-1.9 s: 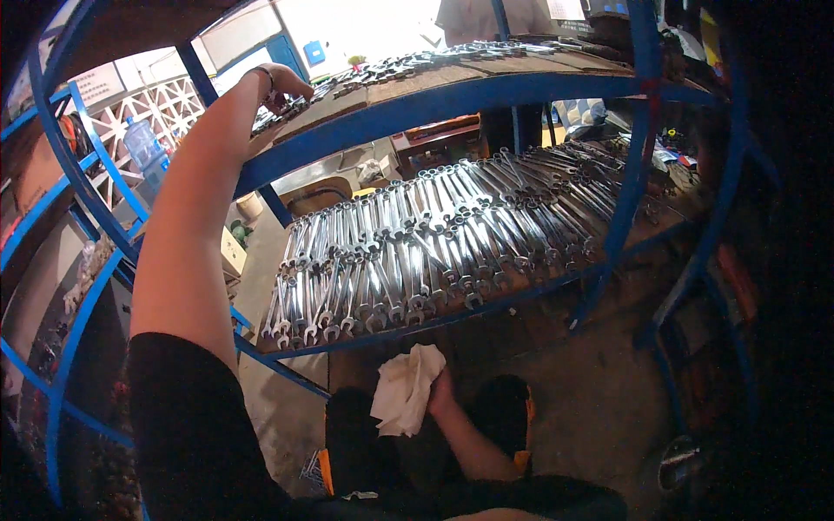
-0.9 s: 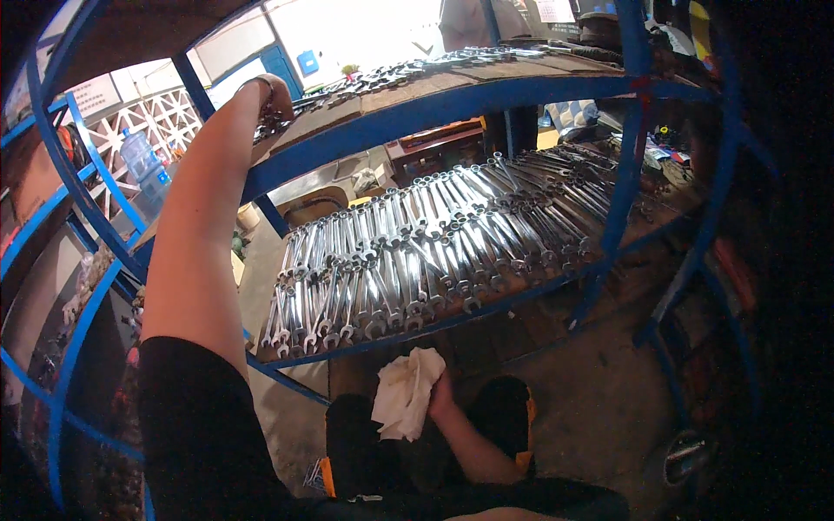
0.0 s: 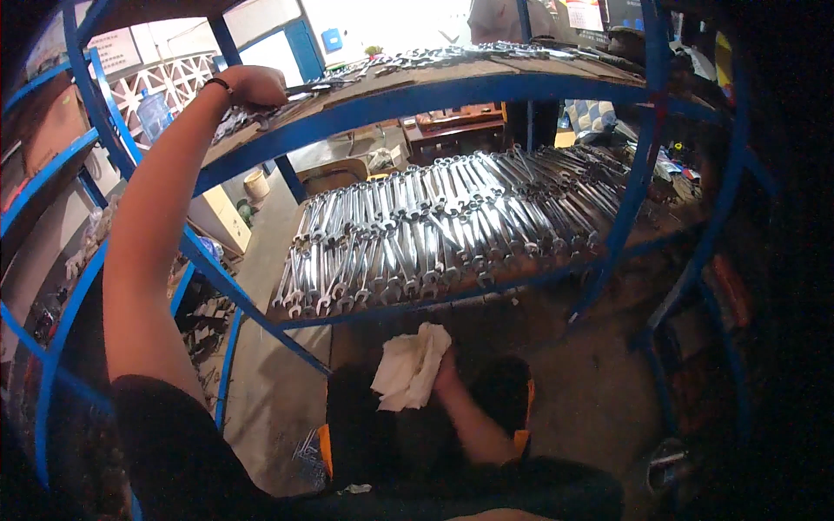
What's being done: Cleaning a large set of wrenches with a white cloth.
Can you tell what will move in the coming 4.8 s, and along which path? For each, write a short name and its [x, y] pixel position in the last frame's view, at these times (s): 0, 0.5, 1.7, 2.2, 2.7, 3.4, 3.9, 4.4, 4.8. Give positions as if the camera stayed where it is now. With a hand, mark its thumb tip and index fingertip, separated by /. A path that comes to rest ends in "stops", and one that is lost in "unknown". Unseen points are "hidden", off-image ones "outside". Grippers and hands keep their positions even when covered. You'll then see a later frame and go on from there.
white cloth: [410, 367] [436, 357] [439, 356] [433, 354] [465, 356] [435, 386] [457, 351] [457, 346] [460, 353]
small chrome combination wrench: [305, 90] [289, 94] [450, 318] [458, 316] [433, 339] [400, 333] [426, 337] hidden hidden
left hand: [272, 98]/[263, 103] [269, 105]/[257, 108] [452, 374]/[449, 383] [434, 362]/[440, 358] [422, 343]/[422, 351] [406, 331]/[415, 328] [429, 355]/[433, 347] [440, 366]/[439, 366] [444, 365]/[444, 373]
right hand: [445, 340]/[426, 331] [449, 332]/[448, 324] [454, 339]/[451, 329] [445, 343]/[443, 332] [480, 331]/[481, 321] [438, 354]/[433, 359] [463, 341]/[464, 332] [471, 335]/[471, 329] [485, 332]/[483, 327]

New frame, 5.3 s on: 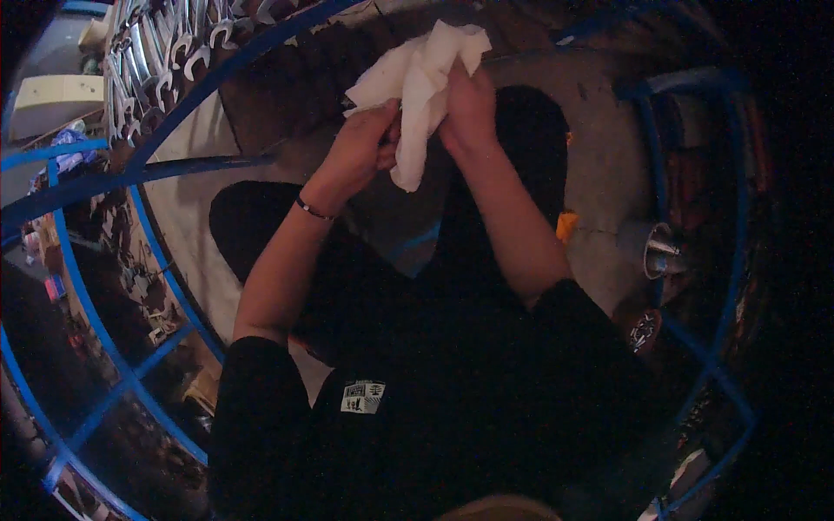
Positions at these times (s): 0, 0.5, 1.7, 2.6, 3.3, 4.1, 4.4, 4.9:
white cloth: [417, 85] [441, 74] [421, 99] [434, 100] [387, 125] [381, 115] [374, 115] [367, 113]
small chrome combination wrench: hidden [418, 115] [287, 145] hidden hidden hidden hidden hidden
left hand: [392, 102]/[395, 134] [408, 123]/[417, 142] [246, 174]/[240, 170] [327, 271]/[322, 269] [141, 280]/[153, 282] unknown
right hand: [456, 52]/[451, 40] [473, 48]/[465, 38] [461, 46]/[451, 28] [440, 49]/[425, 50] [389, 80]/[386, 75] [382, 73]/[380, 68] [378, 72]/[376, 67] [385, 65]/[380, 62]

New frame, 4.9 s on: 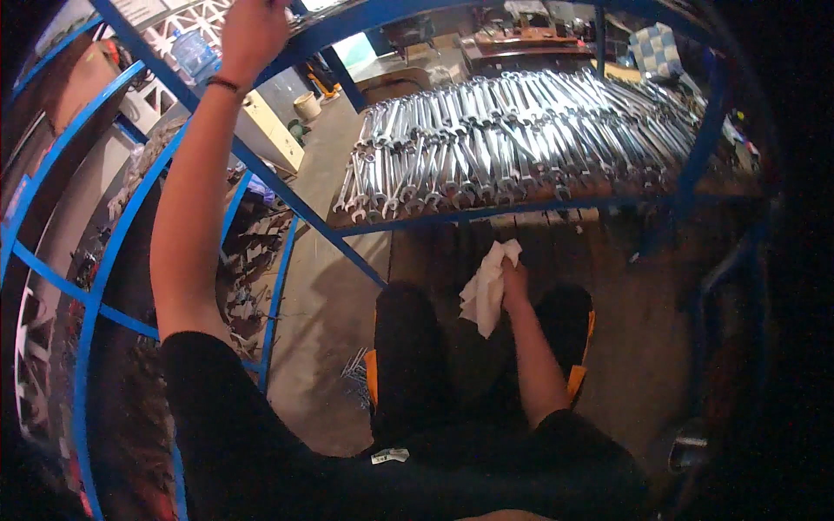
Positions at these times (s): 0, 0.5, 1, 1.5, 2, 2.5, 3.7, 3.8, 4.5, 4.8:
white cloth: [486, 287] [527, 248] [514, 265] [525, 262] [511, 279] [522, 283] [531, 270] [535, 273] [533, 276] [533, 281]
small chrome combination wrench: [305, 18] [511, 235] [539, 235] [505, 267] [489, 283] [482, 264] [511, 292] [518, 295] stops
left hand: outside [504, 250]/[503, 250] [506, 272]/[503, 264] [499, 275]/[497, 269] [499, 281]/[498, 274] [466, 253]/[468, 253] [509, 303]/[512, 293] [513, 310]/[512, 309] [514, 304]/[507, 313] [509, 304]/[500, 310]
right hand: [508, 258]/[505, 255] [554, 238]/[539, 225] [526, 254]/[525, 246] [532, 245]/[531, 239] [521, 263]/[525, 254] [535, 264]/[536, 262] [549, 250]/[545, 252] [558, 250]/[556, 246] [558, 245]/[545, 246] [562, 251]/[553, 254]

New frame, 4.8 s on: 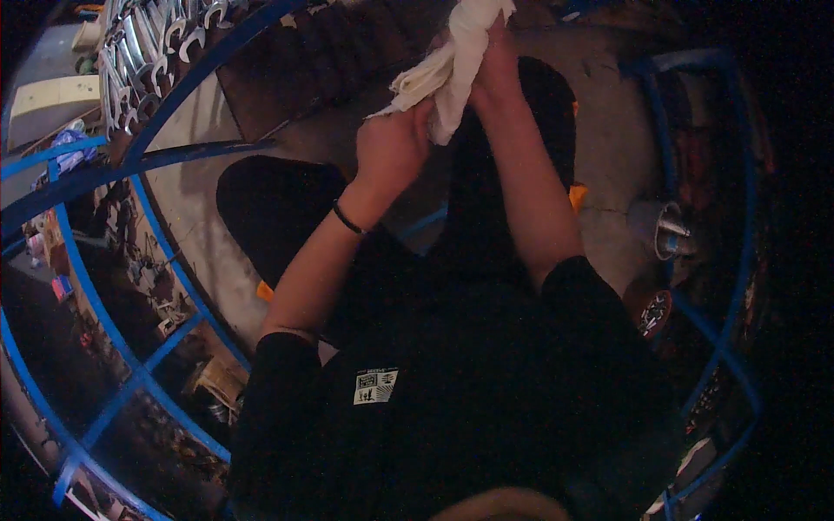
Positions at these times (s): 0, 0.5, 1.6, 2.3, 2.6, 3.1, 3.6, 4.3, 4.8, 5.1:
white cloth: [452, 65] [470, 78] [430, 71] [404, 107] [412, 108] [433, 80] [384, 92] [385, 78] [391, 77] [393, 73]
small chrome combination wrench: [443, 105] [447, 113] [392, 116] [252, 287] hidden hidden hidden hidden hidden hidden
left hand: [428, 111]/[415, 121] [441, 108]/[436, 135] [384, 133]/[392, 158] [267, 294]/[269, 293] [320, 277]/[318, 276] [334, 257]/[330, 255] [145, 269]/[133, 267] unknown
right hand: [490, 14]/[475, 19] [504, 8]/[499, 22] [465, 21]/[444, 5] [375, 52]/[389, 48] [385, 56]/[401, 49] [405, 41]/[406, 23] [408, 43]/[384, 35] [387, 36]/[372, 23] [392, 29]/[377, 20] [394, 23]/[380, 16]

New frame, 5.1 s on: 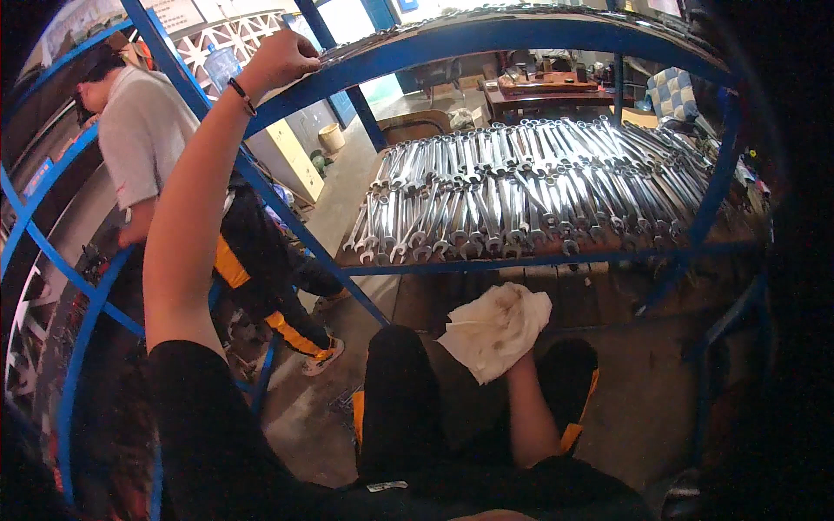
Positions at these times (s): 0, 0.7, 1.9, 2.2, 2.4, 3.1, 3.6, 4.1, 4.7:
white cloth: [495, 330] [511, 316] [491, 354] [481, 352] [485, 352] [507, 338] [522, 325] [526, 325] [511, 332]
small chrome combination wrench: [343, 51] [503, 234] [487, 293] [474, 294] [465, 291] [458, 284] [486, 307] [513, 330] [534, 299]
left hand: [316, 66]/[313, 59] [444, 215]/[452, 205] [487, 275]/[495, 282] [471, 277]/[480, 282] [460, 276]/[470, 281] [472, 288]/[476, 285] [512, 343]/[515, 334] [514, 335]/[514, 347] [502, 328]/[504, 336]
right hand: [508, 302]/[504, 295] [532, 286]/[526, 282] [495, 320]/[491, 326] [489, 324]/[485, 326] [492, 327]/[491, 327] [521, 311]/[521, 313] [530, 308]/[532, 308] [537, 305]/[538, 300] [520, 317]/[526, 310]

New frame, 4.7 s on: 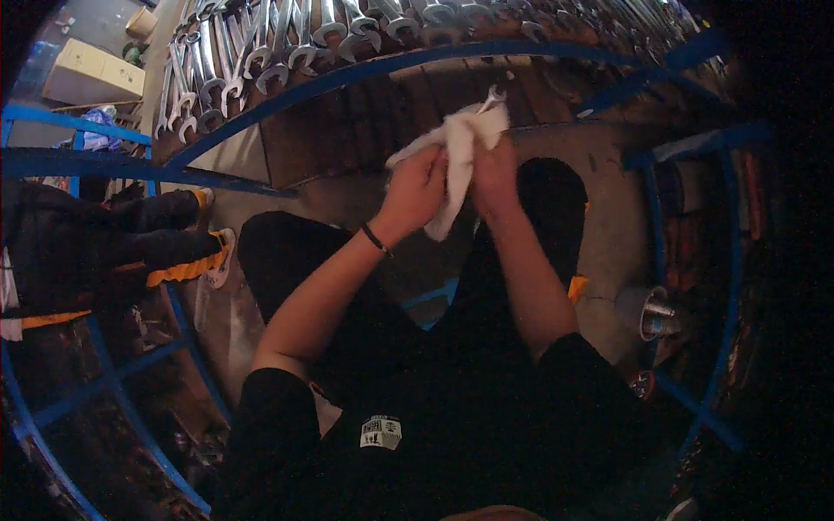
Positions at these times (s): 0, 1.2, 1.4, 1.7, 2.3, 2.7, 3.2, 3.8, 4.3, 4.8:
white cloth: [455, 154] [485, 147] [476, 148] [479, 151] [485, 140] [439, 155] [442, 154] [411, 158] [411, 160] [402, 158]
small chrome combination wrench: [487, 104] [455, 154] [453, 156] [409, 159] [319, 172] [250, 326] hidden hidden hidden hidden
left hand: [447, 153]/[448, 163] [446, 161]/[440, 171] [451, 161]/[445, 167] [452, 159]/[446, 161] [301, 214]/[305, 217] [270, 333]/[265, 333] [273, 304]/[272, 304] unknown
right hand: [466, 131]/[469, 118] [520, 117]/[514, 110] [518, 121]/[508, 116] [526, 117]/[511, 114] [548, 113]/[534, 103] [492, 125]/[464, 110] [500, 124]/[470, 109] [457, 119]/[416, 118] [456, 111]/[412, 111] [442, 110]/[403, 116]

